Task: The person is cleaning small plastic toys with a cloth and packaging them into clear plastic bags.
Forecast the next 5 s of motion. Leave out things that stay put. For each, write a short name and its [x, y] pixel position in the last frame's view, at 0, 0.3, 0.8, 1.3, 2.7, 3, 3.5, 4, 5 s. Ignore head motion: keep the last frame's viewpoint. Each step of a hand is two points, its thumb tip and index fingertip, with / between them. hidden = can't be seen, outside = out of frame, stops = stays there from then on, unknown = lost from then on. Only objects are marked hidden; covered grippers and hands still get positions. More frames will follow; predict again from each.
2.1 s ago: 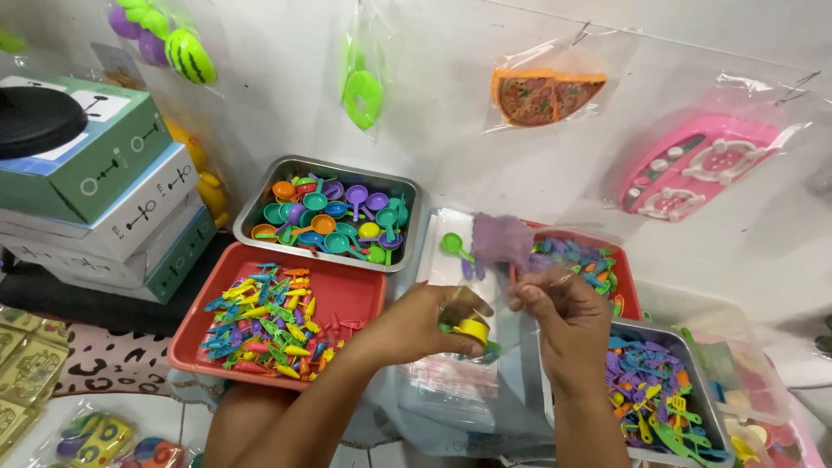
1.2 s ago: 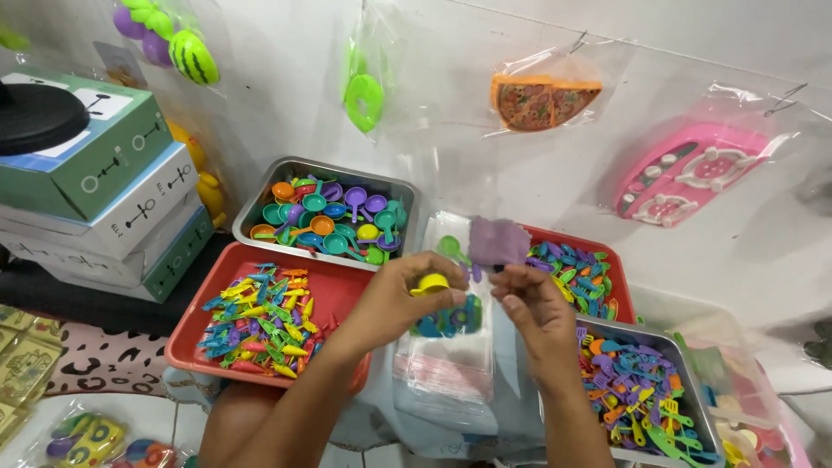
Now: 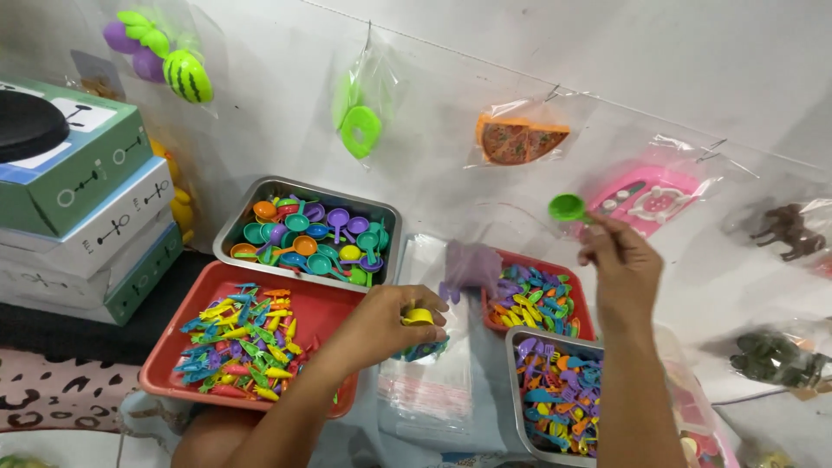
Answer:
clear plastic bag of toys: [424, 330] [431, 334] [432, 329] [429, 341] [404, 290] [389, 283] [383, 280] [383, 284] [431, 322]
green toy frying pan: [569, 209] [574, 254] [562, 238] [511, 276] [427, 281] [409, 273] [403, 268] [403, 274] [454, 326]
pair of purple toy vegetables: [450, 292] [450, 292] [450, 292] [450, 292] [450, 292] [450, 292] [449, 291] [430, 319] [584, 246]
left hand: [439, 336]/[445, 313] [442, 345]/[446, 314] [442, 347]/[448, 324] [446, 345]/[451, 320] [414, 291]/[412, 267] [397, 279]/[397, 259] [391, 272]/[388, 254] [393, 279]/[391, 261] [436, 334]/[443, 309]
right hand: [595, 232]/[591, 212] [623, 257]/[631, 241] [600, 238]/[602, 223] [528, 261]/[518, 244] [493, 296]/[491, 281] [449, 328]/[440, 309] [454, 300]/[451, 284] [451, 316]/[443, 299] [602, 256]/[602, 236]

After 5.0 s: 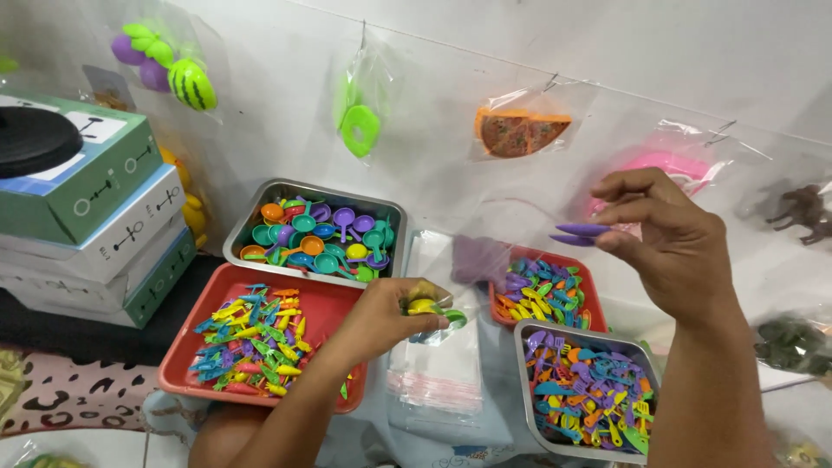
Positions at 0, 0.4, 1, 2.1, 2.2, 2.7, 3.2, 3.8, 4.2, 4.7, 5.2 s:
clear plastic bag of toys: [432, 316] [440, 325] [434, 323] [438, 325] [439, 329] [376, 258] [398, 273] [459, 323] [473, 314] [501, 324] [499, 326]
green toy frying pan: [454, 319] [461, 334] [464, 318] hidden hidden hidden hidden hidden hidden hidden hidden
pair of purple toy vegetables: [578, 234] [526, 243] [450, 279] [461, 315] [462, 321] [396, 238] [416, 259] [480, 331] [481, 330] hidden hidden
pair of small red toy pieces: [405, 314] [405, 314] [405, 314] [405, 314] [405, 314] [405, 314] [437, 309] [485, 300] [527, 296] [525, 298] [533, 308]
left hand: [437, 327]/[444, 302] [446, 341]/[452, 317] [448, 319]/[448, 295] [445, 333]/[447, 307] [446, 336]/[449, 310] [381, 254]/[376, 232] [400, 277]/[396, 238] [461, 307]/[466, 277] [473, 306]/[479, 296] [498, 338]/[509, 319] [491, 326]/[498, 309]
right hand: [598, 243]/[597, 223] [539, 245]/[531, 240] [529, 202]/[533, 168] [475, 301]/[469, 303] [477, 302]/[469, 309] [432, 321]/[432, 308] [425, 304]/[424, 297] [506, 297]/[496, 292] [548, 298]/[544, 289] [550, 298]/[538, 293] [558, 306]/[548, 303]

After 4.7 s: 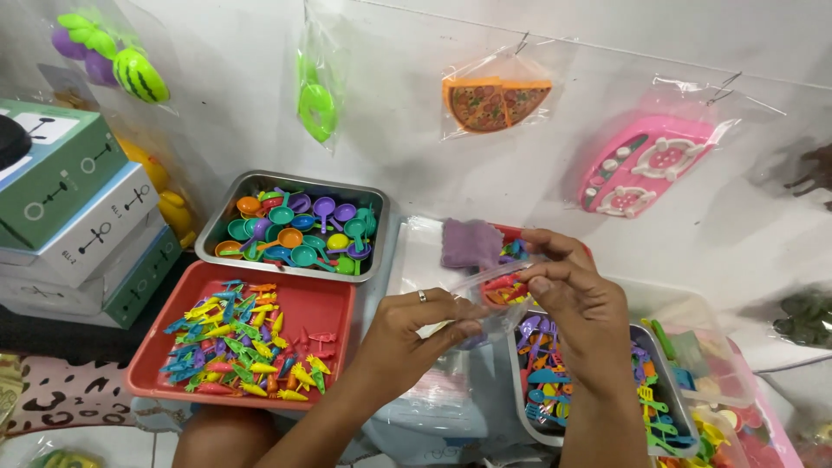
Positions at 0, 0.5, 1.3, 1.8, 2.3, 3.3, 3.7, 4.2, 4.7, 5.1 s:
clear plastic bag of toys: [477, 316] [475, 319] [475, 324] [473, 324] [469, 328] [455, 324] [435, 328] [439, 311] [447, 316] [443, 317]
pair of purple toy vegetables: hidden hidden hidden hidden hidden hidden [451, 347] [458, 330] [465, 316] [458, 316]
pair of small red toy pieces: [504, 286] [512, 298] [524, 288] [510, 302] [502, 306] [468, 291] [435, 325] [446, 304] [455, 285] [457, 298]
left hand: [474, 332]/[486, 311] [467, 319]/[475, 300] [476, 334]/[479, 317] [468, 325]/[471, 311] [468, 326]/[478, 295] [458, 315]/[461, 273] [437, 293]/[445, 263] [460, 336]/[437, 234] [441, 338]/[447, 284] [439, 331]/[448, 289]
right hand: [531, 286]/[518, 280] [540, 295]/[528, 292] [555, 285]/[544, 280] [533, 296]/[525, 301] [524, 297]/[512, 293] [511, 313]/[530, 228] [492, 283]/[492, 269] [467, 289]/[460, 280] [471, 288]/[474, 274] [473, 288]/[471, 280]

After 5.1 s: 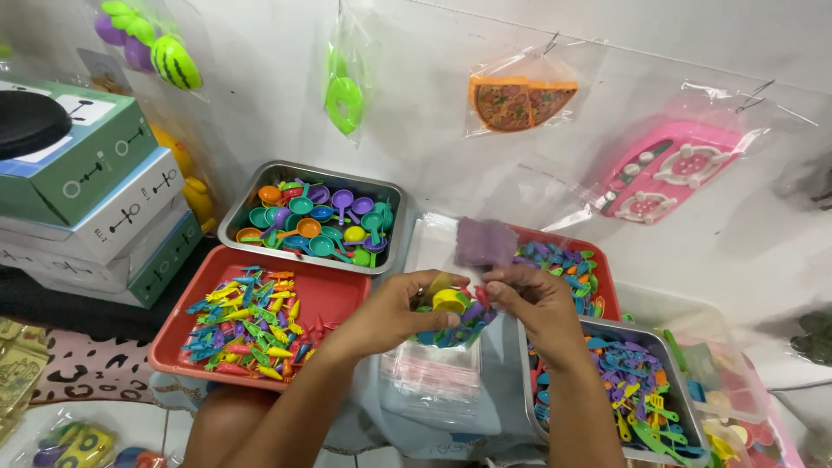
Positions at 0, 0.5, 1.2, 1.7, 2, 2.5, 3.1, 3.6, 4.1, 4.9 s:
clear plastic bag of toys: [460, 312] [464, 314] [452, 303] [468, 302] [450, 303] [449, 298] [435, 289] [467, 274] [468, 279] [446, 294]
pair of purple toy vegetables: [476, 312] [487, 313] hidden hidden hidden hidden [454, 288] [488, 271] [491, 278] [466, 285]
pair of small red toy pieces: [476, 294] [495, 297] [470, 310] [491, 309] [465, 302] [458, 287] [449, 268] [485, 242] [491, 248] [456, 261]
left hand: [456, 325]/[467, 285] [453, 296]/[466, 277] [439, 276]/[449, 269] [446, 279]/[449, 273] [436, 275]/[420, 249] [440, 281]/[441, 276] [405, 241]/[408, 245] [460, 310]/[448, 278] [454, 305]/[434, 286] [406, 250]/[405, 247]
right hand: [491, 285]/[490, 277] [505, 282]/[495, 274] [496, 297]/[505, 259] [514, 285]/[528, 269] [483, 307]/[495, 271] [494, 293]/[494, 280] [460, 322]/[463, 294] [477, 321]/[495, 267] [468, 330]/[482, 315] [467, 342]/[465, 313]

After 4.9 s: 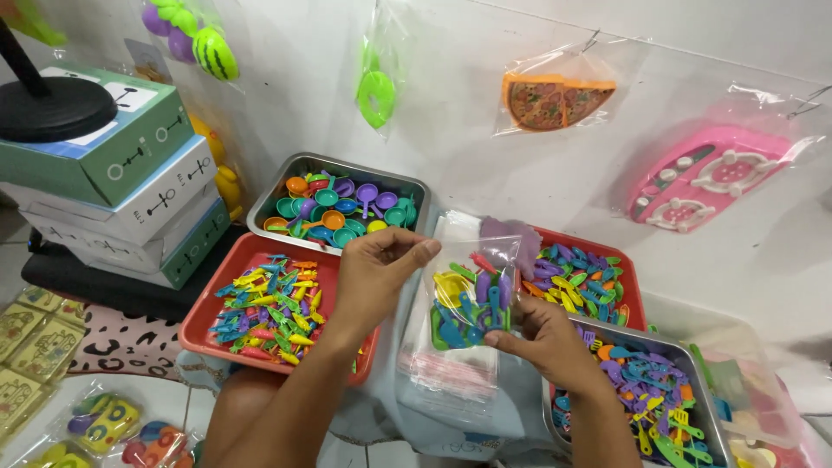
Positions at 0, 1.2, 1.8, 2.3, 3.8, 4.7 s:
clear plastic bag of toys: [471, 295] [491, 295] [491, 298] [498, 286] [491, 280] [455, 264]
pair of purple toy vegetables: [491, 287] [515, 291] hidden hidden [507, 291] [476, 271]
pair of small red toy pieces: [482, 263] [512, 263] hidden hidden [504, 257] [477, 229]
left hand: [434, 249]/[433, 246] [481, 321]/[488, 298] [482, 295]/[499, 263] [485, 292]/[502, 262] [483, 323]/[488, 288] [447, 298]/[447, 267]
right hand: [489, 344]/[487, 315] [510, 309]/[510, 299] [485, 322]/[516, 255] [480, 327]/[489, 261] [514, 315]/[517, 288] [539, 288]/[503, 271]

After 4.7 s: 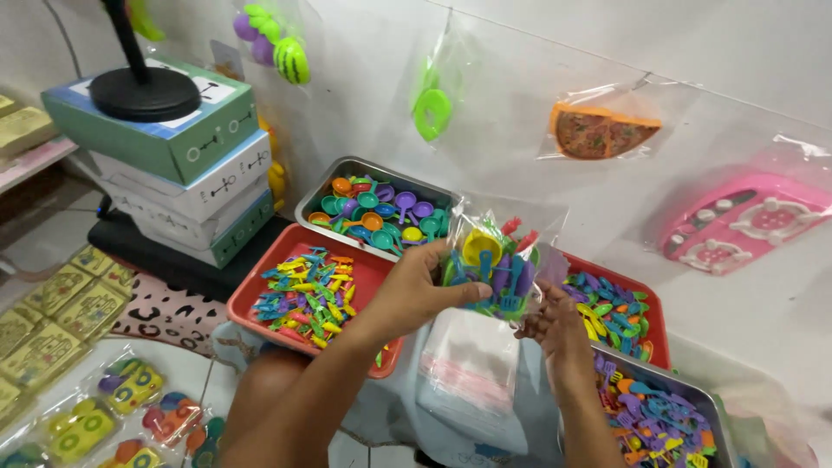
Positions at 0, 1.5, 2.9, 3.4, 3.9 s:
clear plastic bag of toys: [497, 263] outside outside outside outside
pair of purple toy vegetables: [514, 274] outside hidden hidden hidden
left hand: [483, 297]/[484, 267] outside outside outside [209, 257]/[202, 228]
right hand: [571, 300]/[534, 281] outside unknown

